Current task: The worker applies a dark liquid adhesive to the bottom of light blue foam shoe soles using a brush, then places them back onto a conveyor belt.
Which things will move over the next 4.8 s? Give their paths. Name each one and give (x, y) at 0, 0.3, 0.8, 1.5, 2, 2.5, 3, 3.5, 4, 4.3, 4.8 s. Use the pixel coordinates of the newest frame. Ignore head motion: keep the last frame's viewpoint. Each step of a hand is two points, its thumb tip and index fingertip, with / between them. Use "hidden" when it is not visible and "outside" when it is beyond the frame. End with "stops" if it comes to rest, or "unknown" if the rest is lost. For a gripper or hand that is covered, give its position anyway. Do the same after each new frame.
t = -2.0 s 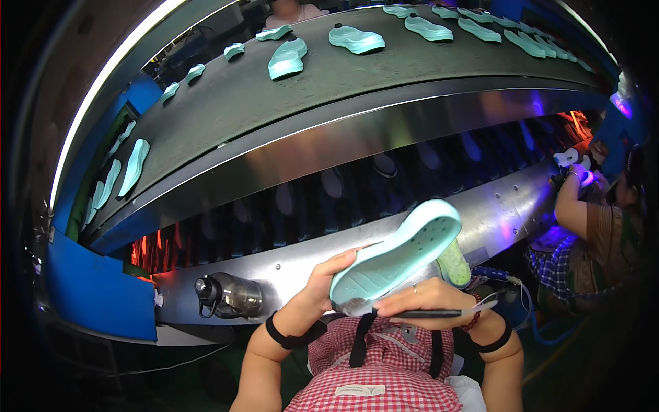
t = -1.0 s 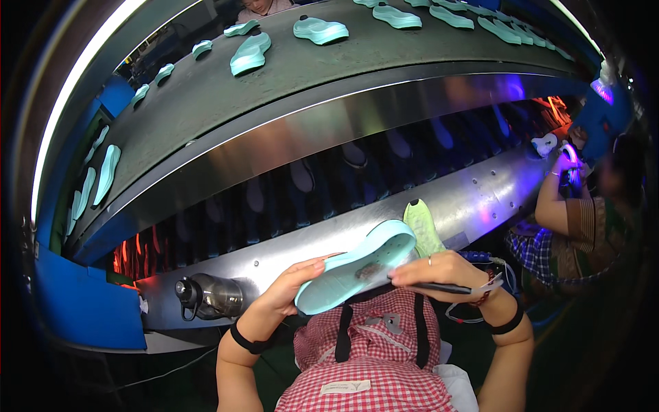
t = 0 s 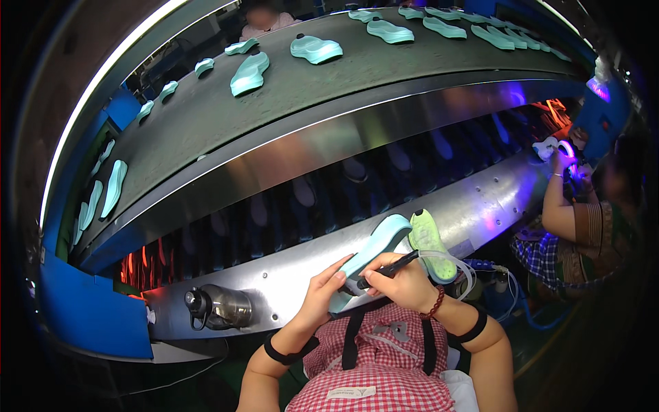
light blue foam shoe sole: (371, 257) (365, 259) (351, 253) (350, 255) (337, 247) (309, 236) (149, 144) stops
light blue foam shoe sole: (249, 73) (249, 73) (249, 73) (249, 73) (249, 73) (249, 73) (249, 73) (249, 73) (245, 87) (242, 133) (355, 263)
black-handled glue brush with tube: (384, 272) (397, 260) (398, 276) (394, 238) (355, 288) (437, 245) (431, 242) (434, 250) (443, 251) (442, 244) (426, 244)
left hand: (345, 274)/(355, 259) (345, 275)/(352, 257) (320, 264)/(344, 252) (327, 262)/(351, 252) (318, 258)/(335, 249) (267, 261)/(294, 236) (145, 152)/(159, 147) (274, 100)/(239, 81) (252, 105)/(233, 105) (203, 179)/(203, 164) (328, 257)/(366, 253)
right hand: (368, 275)/(366, 278) (380, 263)/(378, 265) (390, 284)/(385, 273) (386, 241)/(385, 228) (354, 295)/(350, 274) (471, 236)/(447, 234) (466, 233)/(439, 232) (433, 256)/(432, 244) (446, 255)/(443, 245) (447, 247)/(444, 238) (426, 248)/(422, 238)

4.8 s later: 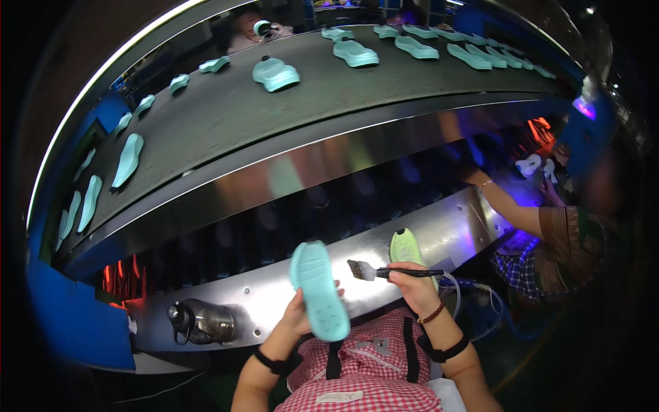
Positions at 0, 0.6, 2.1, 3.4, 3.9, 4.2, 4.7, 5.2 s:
light blue foam shoe sole: (318, 290) (318, 285) (295, 282) (346, 307) (310, 296) (335, 313) (318, 308) (325, 309)
black-handled glue brush with tube: (392, 272) (361, 318) (379, 319) (389, 330) (385, 320) (370, 290) (368, 338) (367, 296)
left hand: (292, 283)/(332, 278) (284, 276)/(327, 267) (238, 285)/(300, 253) (308, 301)/(331, 300) (271, 276)/(317, 272) (295, 289)/(341, 279) (277, 288)/(321, 273) (277, 287)/(325, 266)
right hand: (392, 276)/(388, 266) (354, 321)/(346, 313) (377, 326)/(368, 316) (396, 336)/(379, 333) (380, 329)/(373, 316) (361, 300)/(356, 286) (361, 345)/(353, 334) (356, 315)/(348, 303)

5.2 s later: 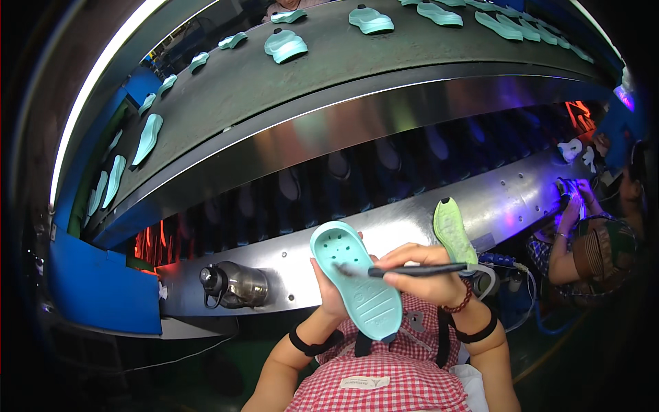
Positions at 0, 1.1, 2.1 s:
light blue foam shoe sole: (356, 280) (317, 253) (344, 222)
black-handled glue brush with tube: (401, 271) (409, 284) (398, 290)
left hand: (307, 255)/(359, 235) (259, 253)/(315, 219) (305, 243)/(346, 223)
right hand: (387, 290)/(380, 276) (406, 296)/(396, 286) (392, 306)/(383, 294)

